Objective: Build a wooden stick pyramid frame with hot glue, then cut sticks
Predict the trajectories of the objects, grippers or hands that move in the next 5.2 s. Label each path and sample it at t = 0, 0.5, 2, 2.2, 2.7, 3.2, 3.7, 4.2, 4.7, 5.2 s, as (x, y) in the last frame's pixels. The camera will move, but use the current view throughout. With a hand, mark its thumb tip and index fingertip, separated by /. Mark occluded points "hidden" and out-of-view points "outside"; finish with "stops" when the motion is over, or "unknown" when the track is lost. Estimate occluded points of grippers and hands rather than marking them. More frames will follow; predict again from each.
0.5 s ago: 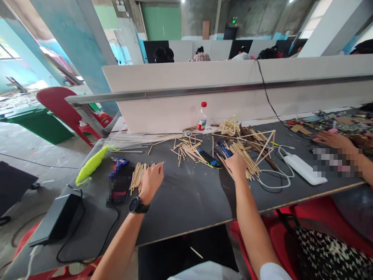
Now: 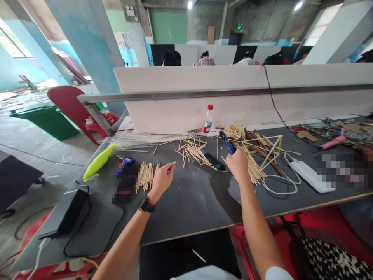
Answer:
blue cutting pliers: (228, 145) (194, 152) (193, 152) (192, 154) (188, 162) (186, 165) (186, 166) (184, 165) (184, 164) (232, 150)
short wooden stick: (171, 166) (182, 177) (180, 177) (174, 173) (172, 172) (172, 176) (171, 177) (171, 176) (169, 166) (159, 162)
long wooden stick: hidden (186, 166) (182, 166) (176, 161) (174, 161) (176, 165) (175, 167) (175, 167) hidden hidden
left hand: (175, 166)/(177, 164) (185, 169)/(184, 170) (183, 168)/(183, 168) (179, 165)/(178, 164) (176, 164)/(175, 164) (179, 168)/(178, 167) (179, 168)/(177, 168) (177, 169)/(177, 169) (174, 166)/(174, 168) (161, 162)/(163, 167)
right hand: (227, 152)/(228, 151) (186, 158)/(187, 157) (187, 161)/(188, 161) (190, 161)/(192, 164) (189, 167)/(189, 166) (188, 170)/(190, 169) (187, 171)/(191, 172) (187, 163)/(195, 175) (187, 164)/(195, 172) (233, 158)/(238, 157)

